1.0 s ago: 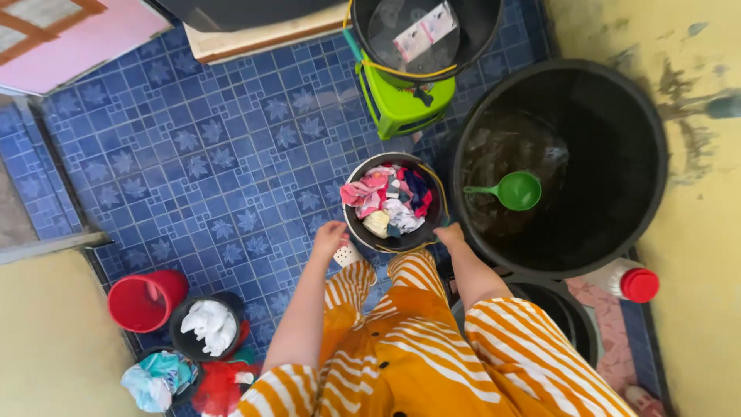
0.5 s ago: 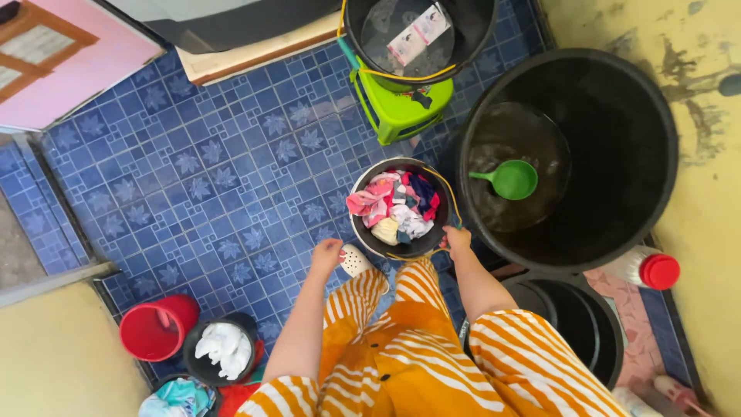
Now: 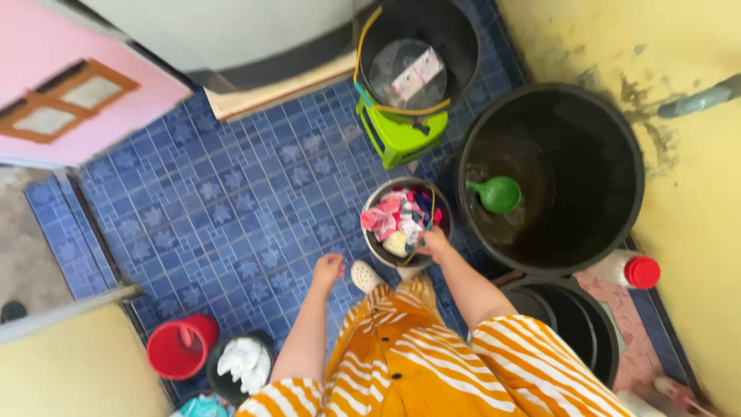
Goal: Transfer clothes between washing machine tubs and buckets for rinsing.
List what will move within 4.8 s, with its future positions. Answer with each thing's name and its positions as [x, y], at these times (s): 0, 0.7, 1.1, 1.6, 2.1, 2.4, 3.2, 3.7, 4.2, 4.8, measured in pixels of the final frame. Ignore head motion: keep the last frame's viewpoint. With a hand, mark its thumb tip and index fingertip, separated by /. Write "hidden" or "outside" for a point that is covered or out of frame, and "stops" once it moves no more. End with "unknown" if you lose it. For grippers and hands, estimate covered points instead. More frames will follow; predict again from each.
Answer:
dark bucket of colorful clothes: [406, 224] [401, 158] [401, 158] [401, 158] [401, 158] [401, 158] [401, 158] [401, 158] [401, 158] [363, 204]
black bucket with yellow handle and pink sachets: [418, 58] [418, 58] [418, 58] outside outside outside [371, 250] [374, 233] [418, 218] [418, 218]
left hand: [345, 250]/[346, 250] [283, 200]/[286, 202] [272, 80]/[274, 87] [261, 39]/[262, 48] [289, 18]/[289, 23] [303, 83]/[303, 82] [317, 182]/[317, 184] [315, 154]/[314, 155] [335, 160]/[337, 160] [352, 171]/[358, 154]
right hand: [419, 229]/[419, 226] [409, 165]/[426, 163] [363, 79]/[373, 53] [360, 41]/[374, 47] [363, 33]/[371, 51] [338, 92]/[340, 110] [335, 255]/[332, 257] [331, 246]/[330, 252] [353, 151]/[376, 156] [359, 237]/[370, 256]

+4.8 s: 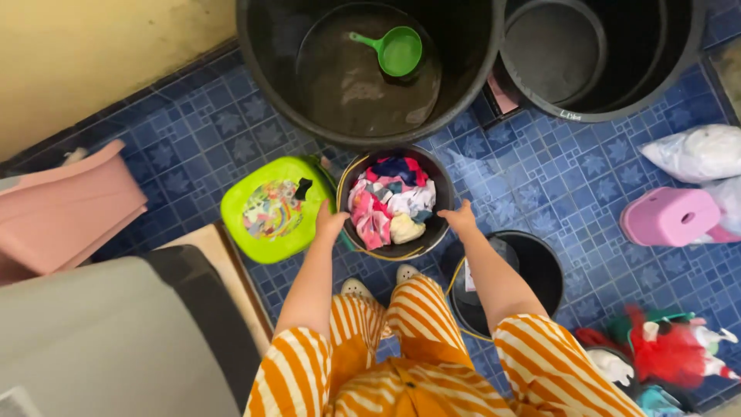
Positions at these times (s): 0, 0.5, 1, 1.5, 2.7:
dark bucket of colorful clothes: [394, 203] [390, 214] [353, 229] [195, 200] [166, 169]
left hand: [347, 211]/[326, 195] [347, 230]/[339, 210] [297, 270]/[297, 248] [155, 263]/[144, 241] [80, 308]/[82, 301]
right hand: [437, 212]/[464, 198] [438, 226]/[441, 208] [423, 223]/[426, 206] [251, 165]/[254, 138] [235, 137]/[233, 109]

